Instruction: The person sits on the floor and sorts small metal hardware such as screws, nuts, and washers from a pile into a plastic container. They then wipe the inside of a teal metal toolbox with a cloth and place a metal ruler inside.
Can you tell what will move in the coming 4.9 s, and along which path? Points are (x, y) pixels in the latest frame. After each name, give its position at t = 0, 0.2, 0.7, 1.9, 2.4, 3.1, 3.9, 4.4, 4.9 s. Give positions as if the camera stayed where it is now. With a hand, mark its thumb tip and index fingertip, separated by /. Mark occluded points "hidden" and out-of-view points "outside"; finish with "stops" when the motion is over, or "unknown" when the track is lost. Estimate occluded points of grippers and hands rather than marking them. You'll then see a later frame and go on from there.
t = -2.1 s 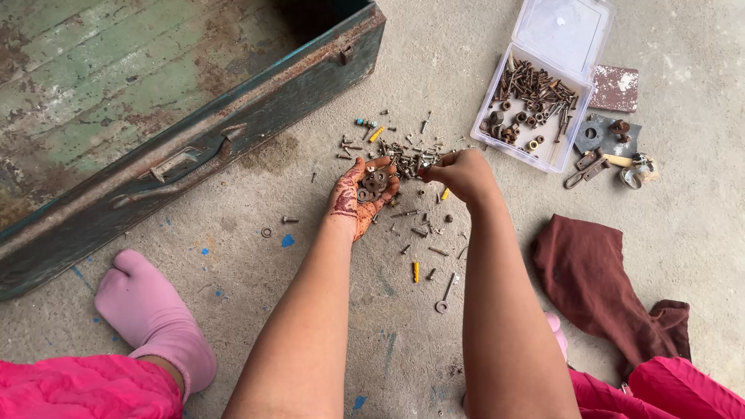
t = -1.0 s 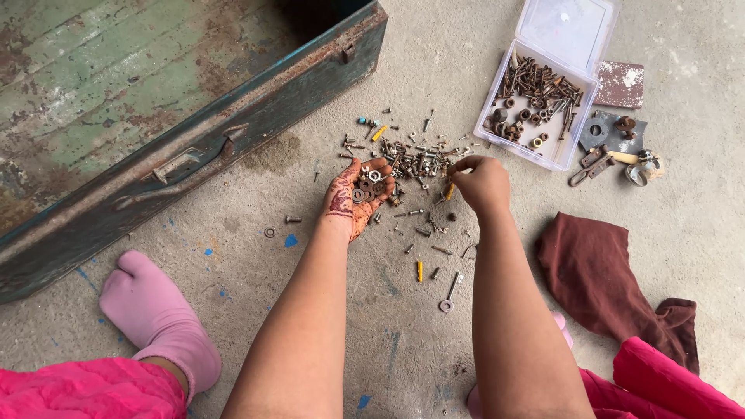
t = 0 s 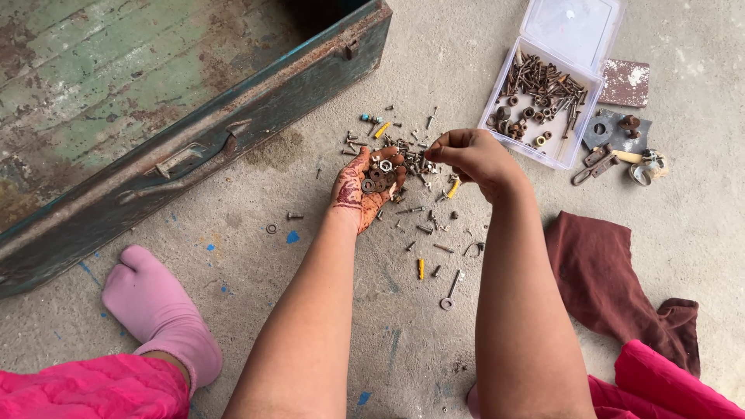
handful of metal washers: (380, 175) (372, 173) (354, 170) (358, 173) (361, 171) (464, 160) (515, 113) stops
left hand: (363, 145)/(392, 150) (358, 146)/(385, 150) (332, 148)/(360, 146) (336, 149)/(366, 149) (345, 145)/(369, 142) (433, 109)/(450, 100) (349, 94)/(391, 91) (345, 103)/(382, 99) (322, 184)/(267, 189)
right hand: (430, 156)/(431, 159) (413, 167)/(415, 147) (409, 156)/(414, 150) (406, 172)/(405, 161) (370, 159)/(372, 150) (486, 155)/(479, 138) (600, 117)/(576, 101) (521, 127)/(523, 114) (434, 203)/(445, 184)

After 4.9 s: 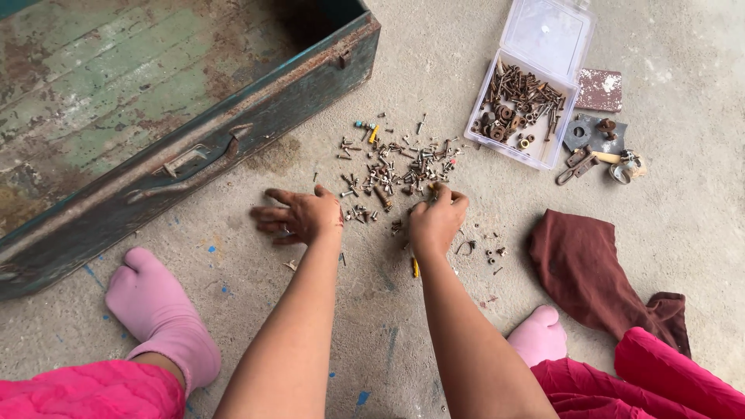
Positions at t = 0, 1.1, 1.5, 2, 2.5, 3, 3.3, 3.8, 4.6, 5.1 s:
left hand: (319, 189)/(265, 193) (316, 136)/(326, 133) (323, 139)/(332, 137) (335, 147)/(342, 143) (341, 149)/(350, 143) (340, 153)/(349, 147) (346, 154)/(355, 149) (369, 154)/(372, 147) (349, 156)/(347, 151) (365, 146)/(378, 152)
right hand: (427, 206)/(437, 188) (351, 193)/(347, 175) (319, 222)/(320, 217) (492, 131)/(490, 133) (427, 160)/(434, 146) (428, 148)/(428, 134) (437, 161)/(439, 152) (416, 158)/(412, 154) (355, 204)/(369, 194) (390, 155)/(391, 156)

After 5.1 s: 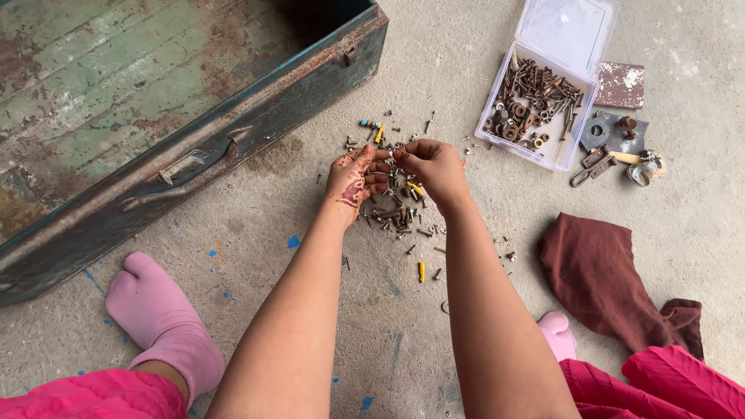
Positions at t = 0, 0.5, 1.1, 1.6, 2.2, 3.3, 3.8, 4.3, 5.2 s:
left hand: (369, 148)/(383, 155) (347, 156)/(354, 155) (364, 203)/(369, 199) (340, 154)/(338, 158) (334, 159)/(344, 160) (341, 157)/(348, 158) (330, 134)/(337, 135) (358, 170)/(356, 166) (349, 178)/(357, 180)
right hand: (396, 158)/(396, 159) (411, 211)/(410, 206) (432, 160)/(434, 159) (441, 144)/(437, 142) (425, 175)/(421, 174) (439, 157)/(423, 156) (442, 157)/(421, 144) (380, 152)/(391, 150) (399, 148)/(402, 140)

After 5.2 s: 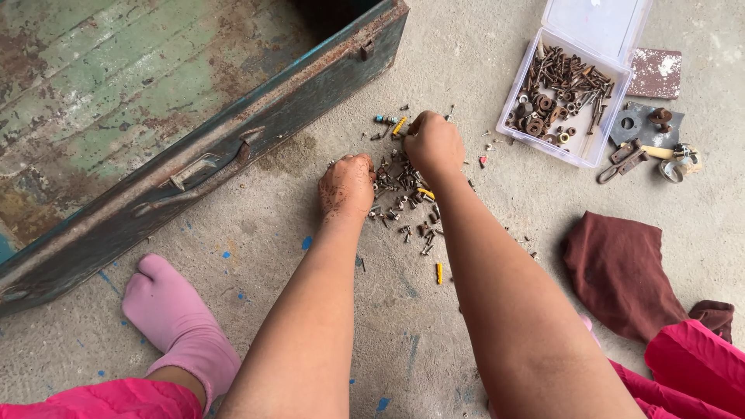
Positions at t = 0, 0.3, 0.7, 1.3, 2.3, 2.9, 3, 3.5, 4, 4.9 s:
handful of rusty screws: hidden hidden hidden (466, 166) (461, 168) (447, 174) (438, 171) (458, 175) (549, 108) hidden
left hand: (362, 173)/(370, 174) (364, 165)/(369, 176) (372, 122)/(366, 126) (383, 126)/(373, 123) (385, 131)/(385, 115) (377, 124)/(368, 132) (400, 140)/(393, 145) (446, 116)/(453, 123) (377, 94)/(391, 103) (370, 119)/(379, 119)
right hand: (414, 140)/(416, 131) (414, 142)/(419, 140) (412, 145)/(417, 143) (479, 135)/(464, 137) (472, 137)/(458, 140) (459, 148)/(445, 144) (450, 146)/(433, 141) (477, 159)/(467, 148) (577, 108)/(561, 104) (461, 135)/(459, 128)

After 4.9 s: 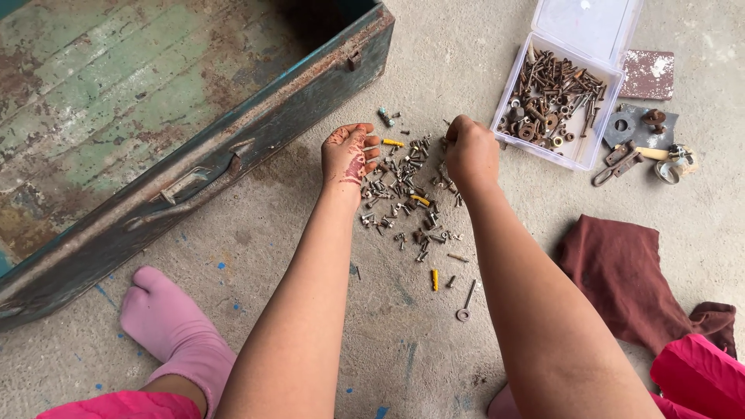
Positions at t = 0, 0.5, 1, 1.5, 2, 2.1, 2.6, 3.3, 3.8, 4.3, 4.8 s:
handful of small screws and nails: hidden (376, 155) (346, 153) (372, 165) (383, 176) (386, 176) (384, 180) (384, 174) (364, 176) (372, 178) (353, 171)
left hand: (362, 129)/(371, 128) (388, 147)/(387, 140) (363, 150)/(360, 146) (388, 161)/(387, 155) (398, 174)/(397, 167) (401, 175)/(400, 169) (397, 177)/(396, 170) (383, 156)/(393, 160) (365, 154)/(374, 154) (373, 156)/(384, 155) (353, 151)/(361, 149)
right hand: (454, 143)/(452, 136) (391, 158)/(399, 146) (445, 160)/(450, 160) (409, 218)/(421, 249) (464, 251)/(473, 241) (464, 242)/(466, 237) (443, 286)/(456, 282) (409, 152)/(405, 160) (398, 253)/(416, 244) (421, 173)/(411, 179) (377, 218)/(381, 210)

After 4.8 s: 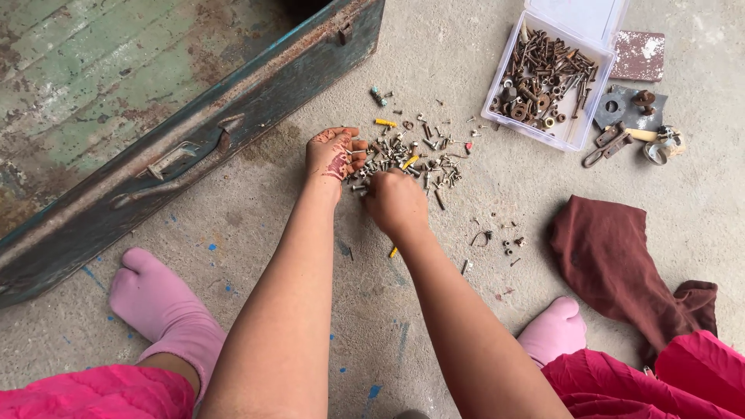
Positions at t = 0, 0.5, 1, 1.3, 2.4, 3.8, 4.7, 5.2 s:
few rusty screws: hidden hidden hidden hidden (452, 152) (477, 141) (446, 154) (429, 161)
left hand: (347, 133)/(355, 132) (347, 139)/(353, 134) (342, 136)/(350, 131) (336, 134)/(345, 130) (367, 174)/(349, 173) (362, 119)/(354, 142) (361, 152)/(360, 148) (348, 125)/(365, 136)
right hand: (371, 199)/(375, 192) (378, 189)/(391, 183) (406, 146)/(402, 151) (376, 157)/(371, 150) (463, 132)/(443, 131) (479, 120)/(461, 114) (417, 150)/(417, 132) (438, 140)/(425, 144)

